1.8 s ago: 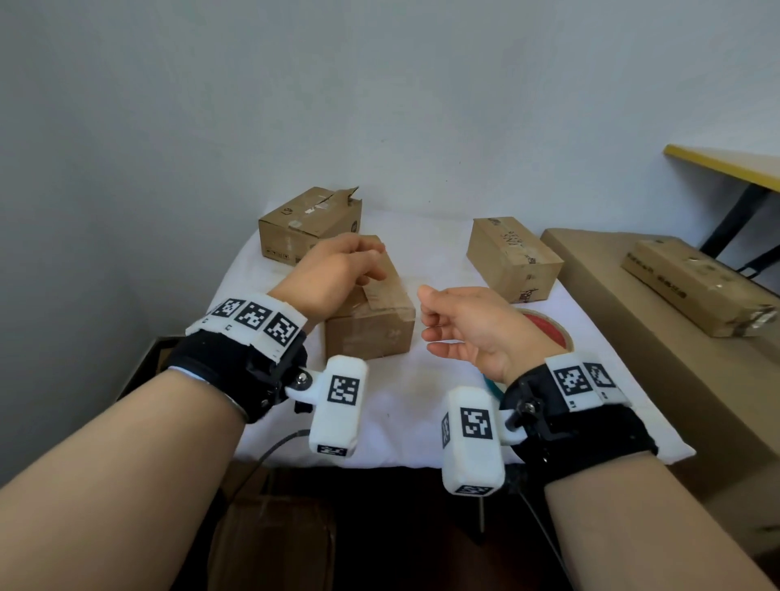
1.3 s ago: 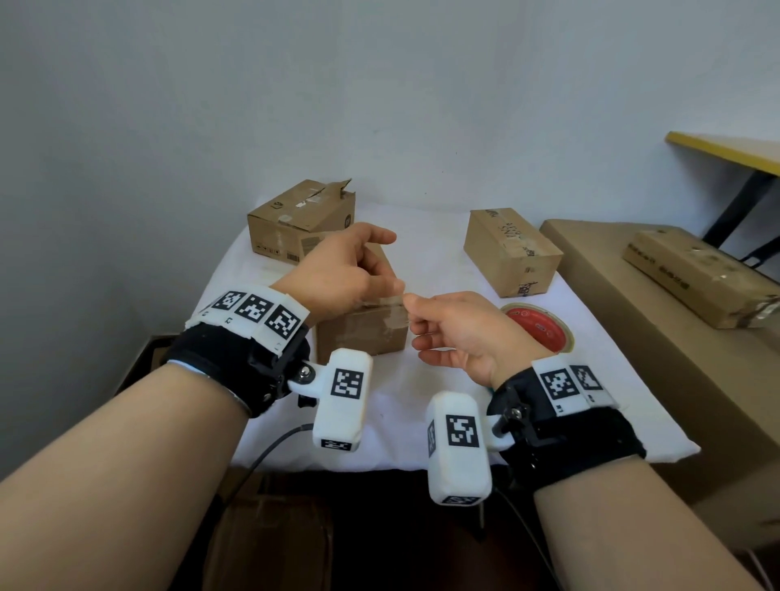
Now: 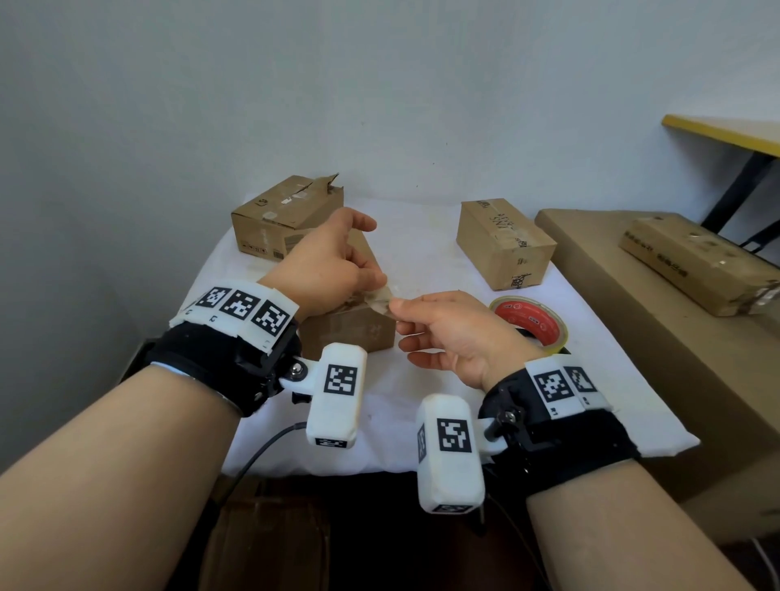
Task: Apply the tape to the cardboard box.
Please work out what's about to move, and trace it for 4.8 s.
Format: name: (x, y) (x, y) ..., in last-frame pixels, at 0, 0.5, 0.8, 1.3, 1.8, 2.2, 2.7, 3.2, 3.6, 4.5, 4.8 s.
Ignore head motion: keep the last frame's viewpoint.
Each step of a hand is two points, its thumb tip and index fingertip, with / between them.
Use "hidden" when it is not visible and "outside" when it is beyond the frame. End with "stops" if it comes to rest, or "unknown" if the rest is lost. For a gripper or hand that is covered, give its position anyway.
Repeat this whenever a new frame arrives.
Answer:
left hand: (383, 279)/(375, 229) (380, 280)/(369, 227) (379, 282)/(367, 227) (382, 283)/(373, 234) (370, 271)/(371, 241) (374, 288)/(377, 242) (363, 282)/(373, 244) (370, 289)/(375, 240) (365, 287)/(376, 238) (356, 280)/(373, 270) (366, 282)/(376, 274)
right hand: (386, 305)/(394, 316) (385, 307)/(391, 318) (387, 308)/(393, 318) (387, 309)/(392, 318) (383, 310)/(391, 319) (386, 320)/(392, 325) (424, 287)/(417, 316) (372, 273)/(383, 295) (397, 281)/(385, 295) (379, 278)/(381, 280) (376, 289)/(380, 290)

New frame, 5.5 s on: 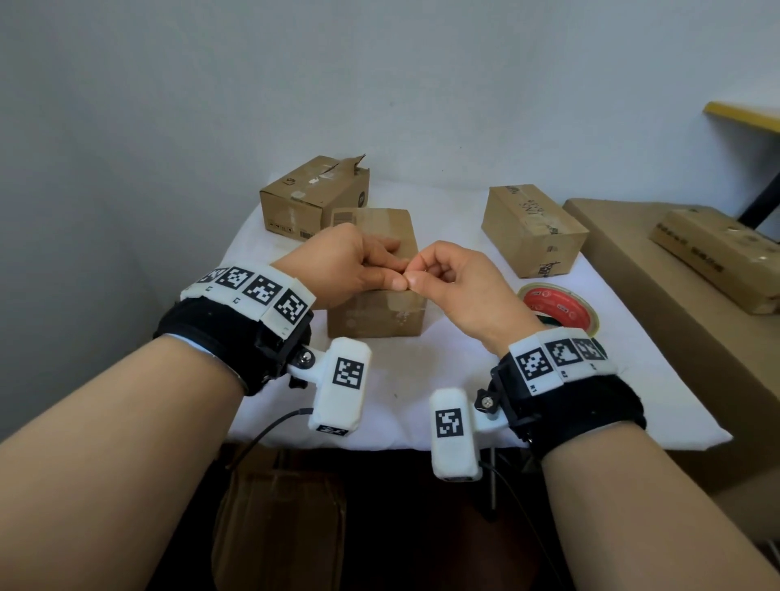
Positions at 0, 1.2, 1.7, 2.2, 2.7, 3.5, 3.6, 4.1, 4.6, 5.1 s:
left hand: (402, 284)/(417, 264) (398, 283)/(418, 272) (403, 294)/(405, 288) (398, 299)/(415, 277) (422, 303)/(412, 277) (414, 333)/(402, 269) (417, 327)/(402, 267) (397, 308)/(403, 273) (384, 264)/(409, 267) (330, 248)/(347, 229)
right hand: (405, 277)/(407, 279) (413, 284)/(413, 282) (412, 293)/(412, 285) (414, 323)/(414, 285) (419, 331)/(412, 283) (401, 320)/(418, 276) (405, 320)/(417, 276) (414, 311)/(417, 284) (407, 285)/(415, 279) (409, 260)/(408, 259)

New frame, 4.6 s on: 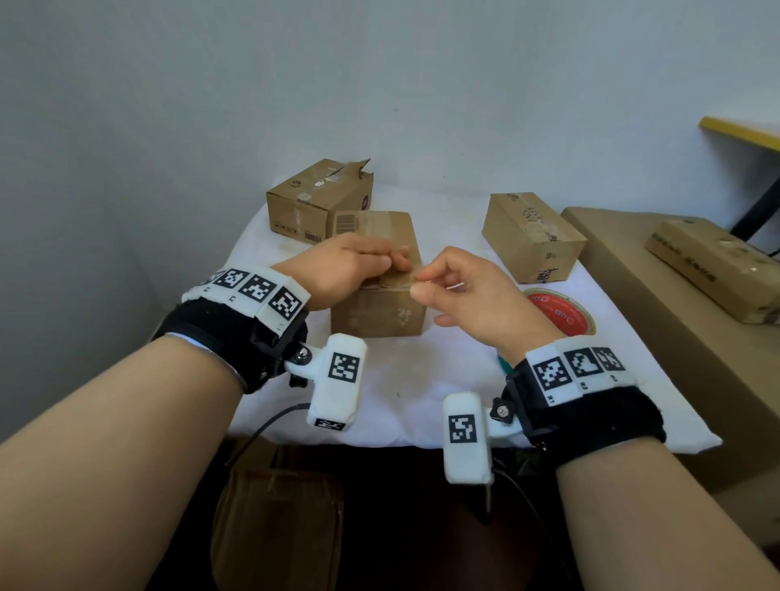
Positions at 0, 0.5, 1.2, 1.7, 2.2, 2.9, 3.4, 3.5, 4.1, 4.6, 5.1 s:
cardboard box with barcode: (378, 277) (373, 272) (366, 270) (353, 228) (366, 195) (386, 199) (401, 209) (407, 209) (427, 205) (409, 238) (406, 261)
left hand: (389, 266)/(413, 270) (336, 250)/(353, 232) (354, 294)/(344, 218) (368, 237)/(347, 209) (363, 267)/(368, 195) (393, 309)/(319, 162) (394, 329)/(330, 173) (392, 331)/(334, 171) (382, 333)/(364, 174) (387, 266)/(388, 222) (377, 300)/(364, 283)
right hand: (411, 287)/(419, 282) (412, 263)/(412, 262) (414, 267)/(400, 255) (391, 252)/(370, 202) (410, 207)/(421, 177) (424, 257)/(420, 207) (425, 281)/(426, 231) (422, 286)/(424, 237) (397, 272)/(439, 237) (446, 226)/(472, 235) (411, 319)/(434, 290)

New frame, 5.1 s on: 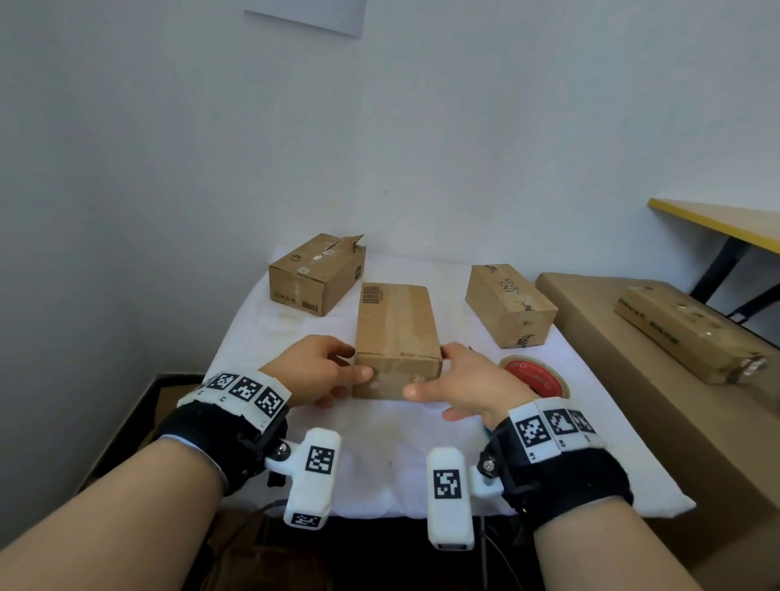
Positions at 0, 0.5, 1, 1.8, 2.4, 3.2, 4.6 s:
cardboard box with barcode: (397, 340) (404, 325) (430, 299) (447, 291) stops
cardboard box with Mi logo and torn flap: (316, 273) (316, 273) (316, 273) (330, 262) (337, 266) (353, 337) (349, 340)
left hand: (370, 370)/(358, 352) (368, 343)/(374, 347) (384, 339)/(395, 309) (338, 289)/(279, 253) (332, 296)/(274, 238) (296, 342)/(280, 269) (362, 346)/(347, 309)
right hand: (402, 388)/(423, 360) (428, 340)/(442, 350) (445, 323)/(463, 317) (436, 316)/(434, 303) (444, 319)/(432, 313) (415, 350)/(400, 326) (373, 367)/(361, 341)

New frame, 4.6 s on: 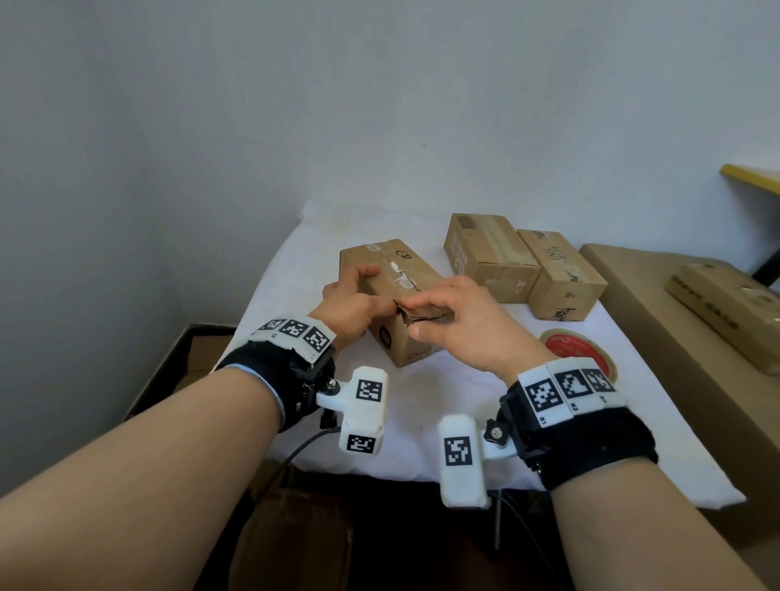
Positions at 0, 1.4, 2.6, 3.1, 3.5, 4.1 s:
cardboard box with Mi logo and torn flap: (396, 299) (395, 301) (393, 304) (392, 303) (395, 305) (427, 313)
left hand: (397, 307)/(381, 268) (400, 303)/(383, 269) (399, 299)/(380, 268) (386, 283)/(379, 267) (384, 283)/(379, 264) (388, 249)/(386, 233)
right hand: (407, 330)/(396, 302) (402, 309)/(396, 307) (404, 309)/(395, 308) (416, 297)/(403, 300) (423, 299)/(411, 301) (532, 320)/(509, 309)

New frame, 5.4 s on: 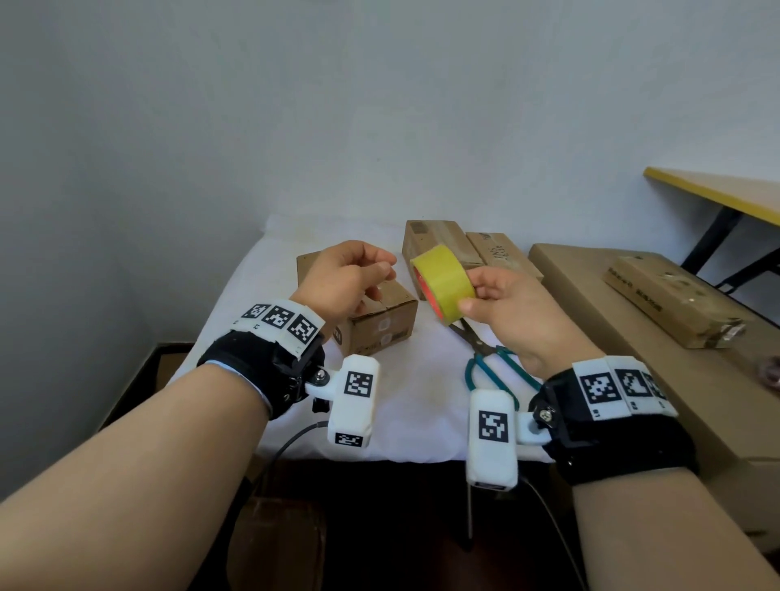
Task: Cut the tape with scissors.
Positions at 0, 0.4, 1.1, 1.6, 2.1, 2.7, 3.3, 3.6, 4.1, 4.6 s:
yellowish tape roll with red core: (442, 284) (400, 274) (414, 277) (416, 278) (426, 285) (425, 292) (442, 310) (453, 302) (455, 291) (440, 290)
left hand: (382, 265)/(390, 262) (379, 247)/(386, 269) (407, 302)/(412, 282) (403, 261)/(410, 277) (421, 276)/(421, 263) (418, 277)/(417, 277) (432, 273)/(428, 272) (445, 306)/(438, 260) (447, 290)/(442, 253) (427, 265)/(420, 263)
right hand: (462, 305)/(449, 287) (426, 304)/(413, 285) (423, 288)/(420, 285) (421, 290)/(418, 286) (426, 286)/(423, 282) (419, 295)/(421, 291) (436, 288)/(438, 281) (452, 278)/(453, 277) (454, 272)/(452, 270) (432, 284)/(429, 254)

